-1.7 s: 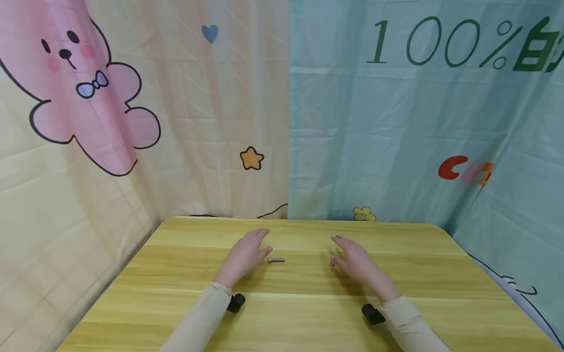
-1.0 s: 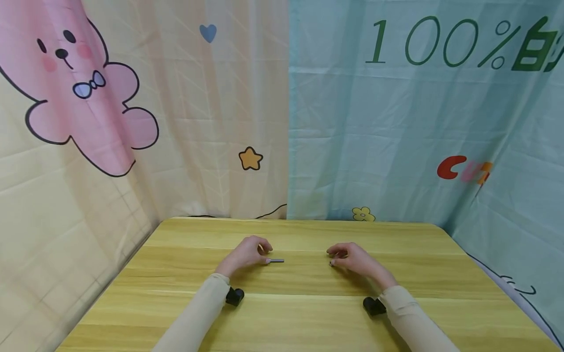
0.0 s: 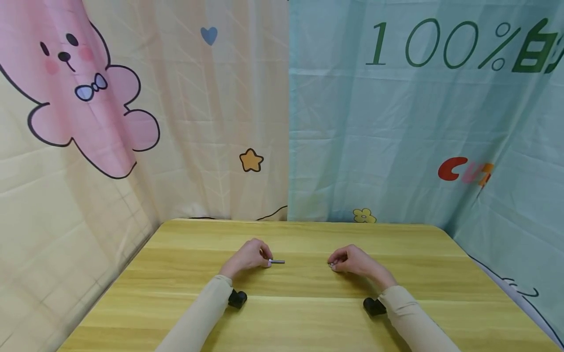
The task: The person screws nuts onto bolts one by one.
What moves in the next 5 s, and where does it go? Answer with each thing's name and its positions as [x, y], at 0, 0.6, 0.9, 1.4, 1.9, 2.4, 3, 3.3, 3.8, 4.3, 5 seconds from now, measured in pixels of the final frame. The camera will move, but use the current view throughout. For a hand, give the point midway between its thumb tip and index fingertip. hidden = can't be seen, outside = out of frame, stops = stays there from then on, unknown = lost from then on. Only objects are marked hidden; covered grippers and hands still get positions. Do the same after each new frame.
silver metal bolt: [277, 262] [278, 262] [278, 258] [279, 255] [282, 248] [283, 242] [280, 240] [281, 238] [282, 233] [285, 229] [290, 231]
small silver hex nut: [331, 264] [331, 264] [331, 264] [331, 264] [331, 264] [328, 259] [321, 250] [318, 245] [315, 240] [313, 238] [309, 235]
left hand: [269, 264] [270, 263] [271, 263] [271, 258] [274, 250] [275, 246] [272, 243] [273, 240] [274, 234] [277, 232] [282, 232]
right hand: [329, 267] [329, 268] [329, 268] [329, 267] [329, 267] [326, 262] [318, 252] [315, 248] [312, 243] [310, 240] [306, 236]

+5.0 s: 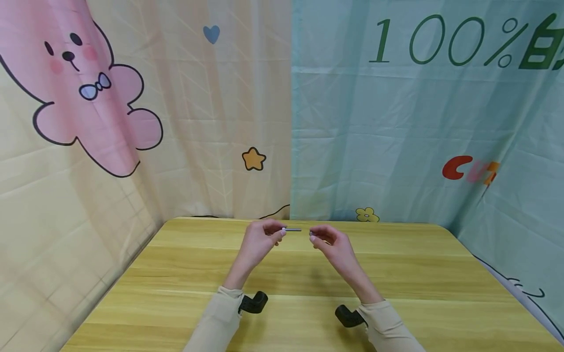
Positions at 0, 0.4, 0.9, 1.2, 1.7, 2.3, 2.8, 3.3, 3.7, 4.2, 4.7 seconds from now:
silver metal bolt: [293, 230] [297, 232] [298, 235] stops
left hand: [285, 231] [289, 233] [291, 236] stops

